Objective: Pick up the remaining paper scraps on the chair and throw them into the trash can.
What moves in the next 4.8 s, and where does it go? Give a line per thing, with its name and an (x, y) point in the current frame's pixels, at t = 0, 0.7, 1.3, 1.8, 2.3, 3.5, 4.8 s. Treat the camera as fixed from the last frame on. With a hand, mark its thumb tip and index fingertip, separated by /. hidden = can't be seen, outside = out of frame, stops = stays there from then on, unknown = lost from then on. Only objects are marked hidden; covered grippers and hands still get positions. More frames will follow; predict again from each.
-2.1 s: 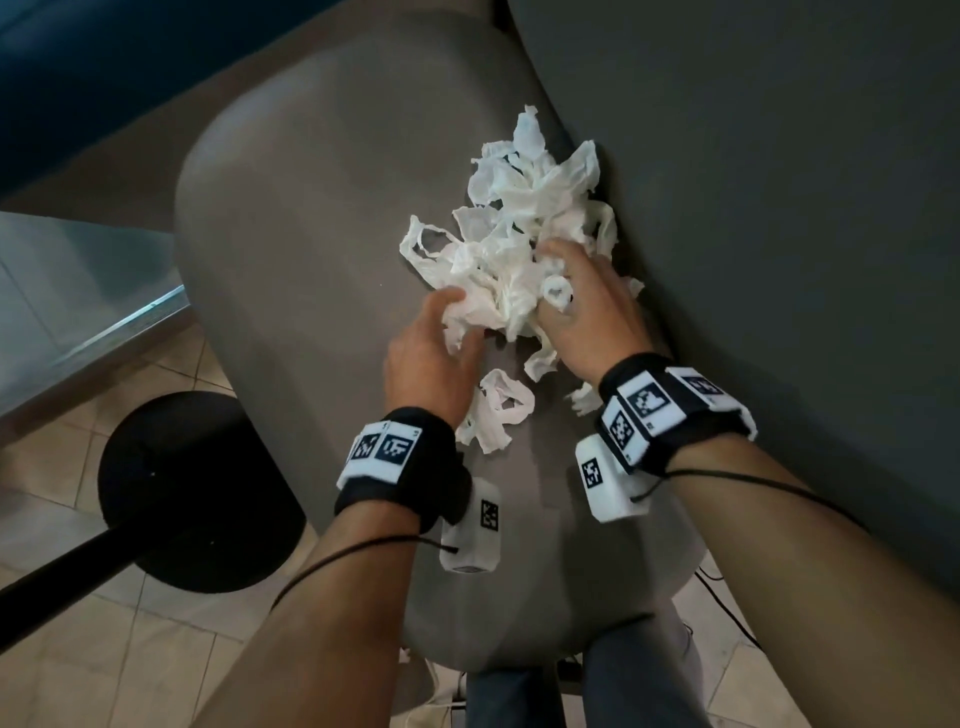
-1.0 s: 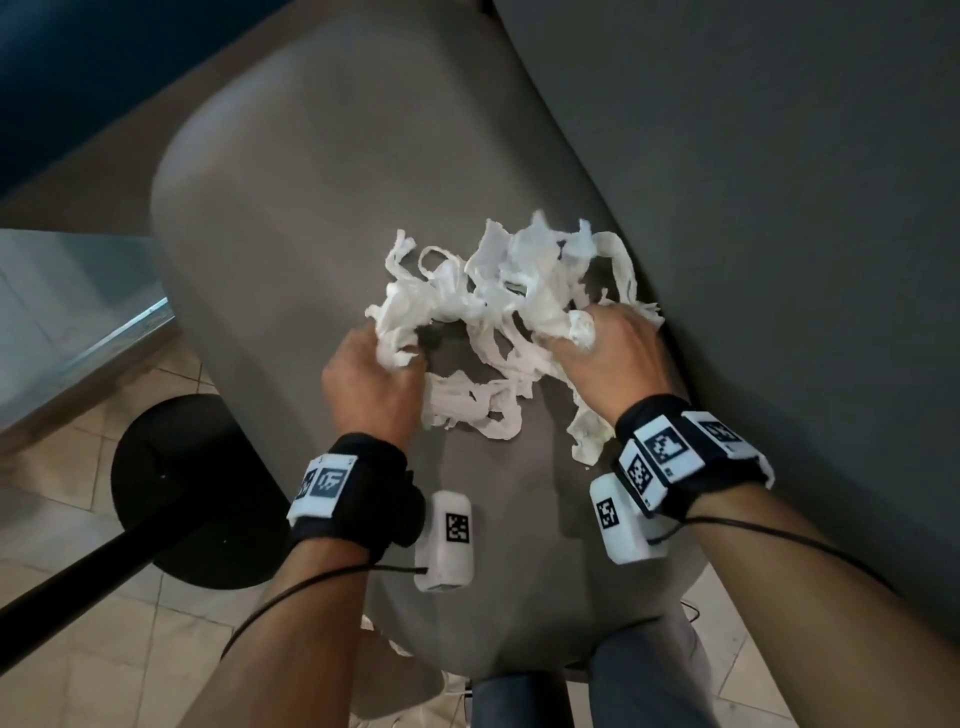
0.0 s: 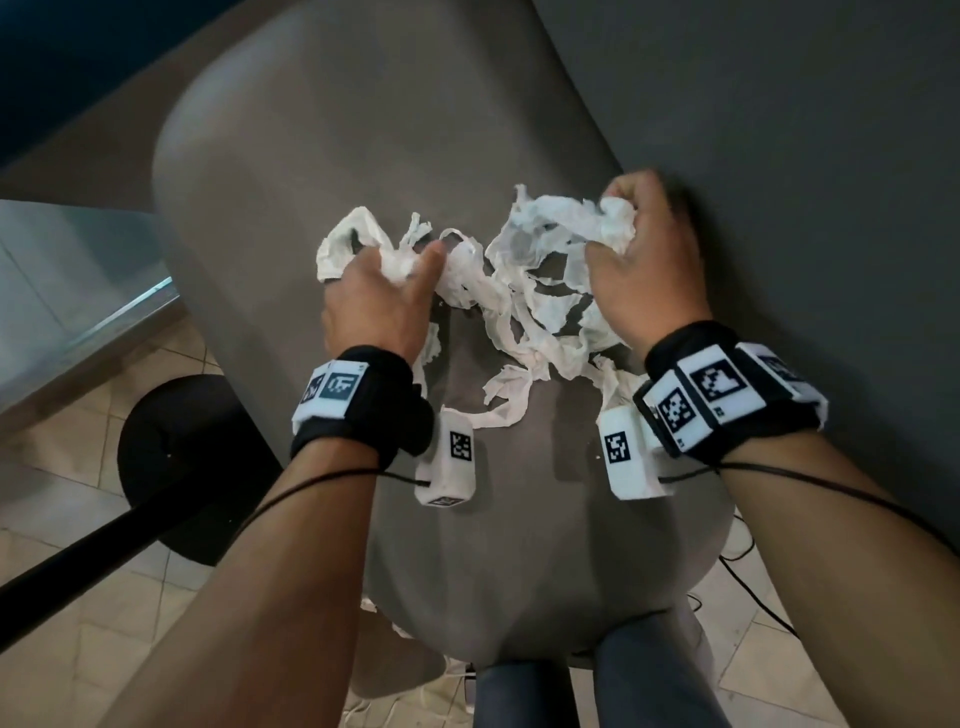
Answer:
white paper scraps: (375, 255) (371, 390) (386, 503) (438, 442) (438, 438) (477, 553) (430, 361)
white paper scraps: (562, 263) (637, 344) (668, 420) (620, 374) (655, 405) (668, 480) (688, 533)
left hand: (440, 230)/(398, 269) (372, 399)/(380, 376) (344, 474)/(356, 525) (436, 414)/(421, 380) (397, 414)/(404, 395) (444, 518)/(460, 502) (569, 332)/(540, 291)
right hand: (601, 248)/(602, 211) (689, 227)/(666, 338) (729, 386)/(683, 379) (596, 407)/(608, 367) (687, 412)/(674, 403) (668, 428)/(682, 428) (621, 493)/(629, 459)

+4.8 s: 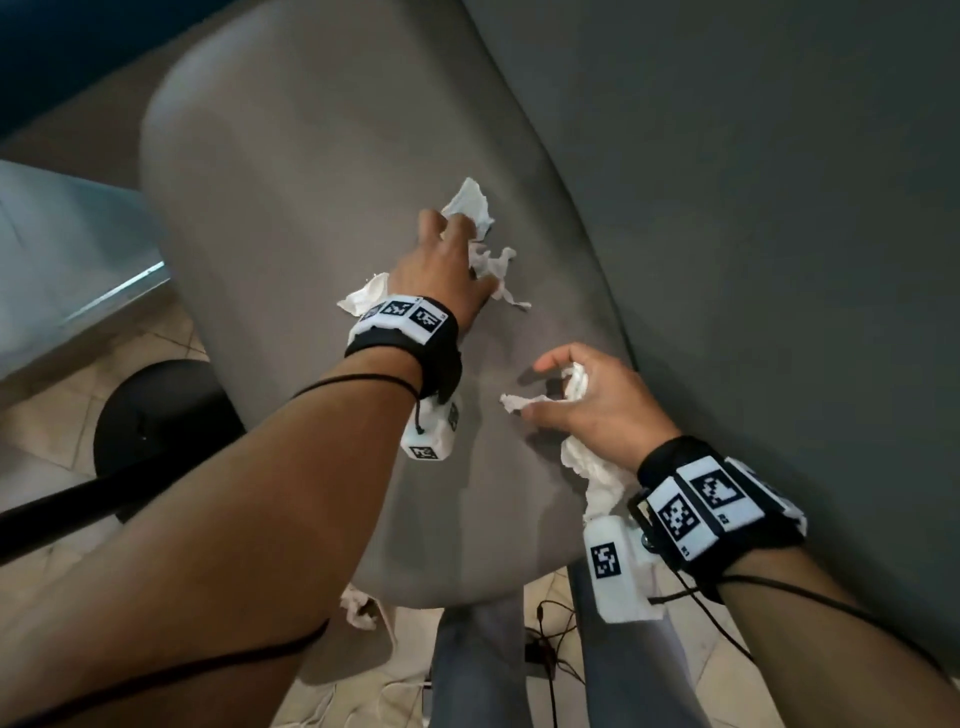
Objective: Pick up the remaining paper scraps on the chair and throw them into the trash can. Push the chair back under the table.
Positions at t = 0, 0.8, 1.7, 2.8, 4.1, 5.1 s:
white paper scraps: (369, 296) (389, 522) outside (305, 678) hidden hidden
white paper scraps: (585, 443) (555, 494) outside (298, 655) hidden hidden
left hand: (494, 275)/(472, 240) (378, 507)/(381, 506) outside (321, 681)/(292, 672) unknown
right hand: (526, 406)/(536, 377) (535, 440)/(506, 452) outside (305, 659)/(286, 659) unknown

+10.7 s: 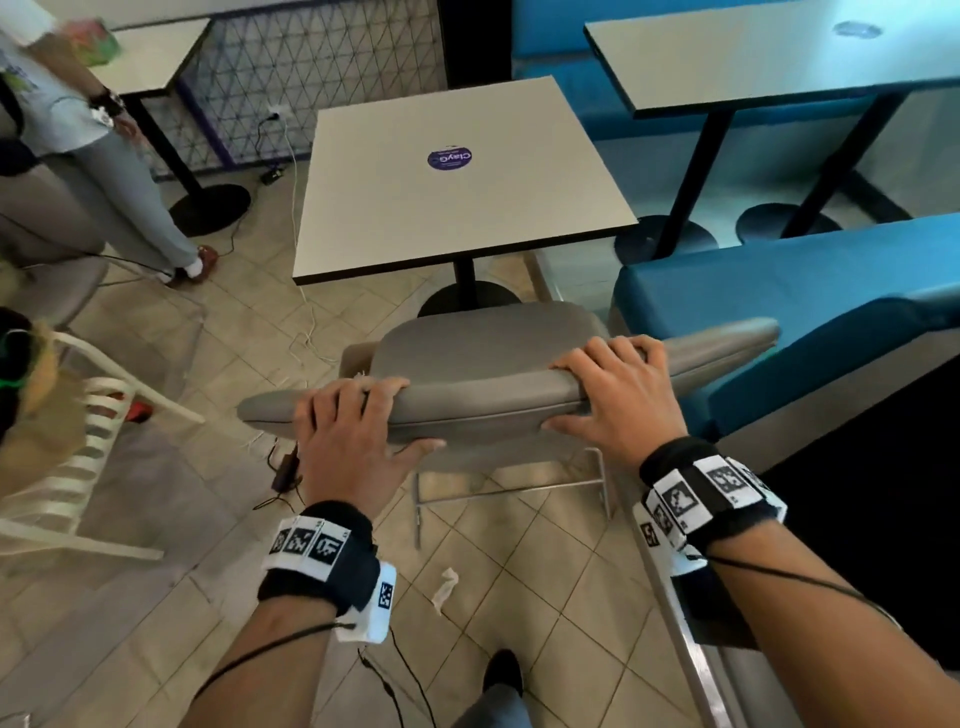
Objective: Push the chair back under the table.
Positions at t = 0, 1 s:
gray padded chair: (495, 390) (491, 291)
left hand: (443, 444)/(394, 392) (445, 258)/(409, 223)
right hand: (544, 425)/(559, 372) (516, 243)/(527, 209)

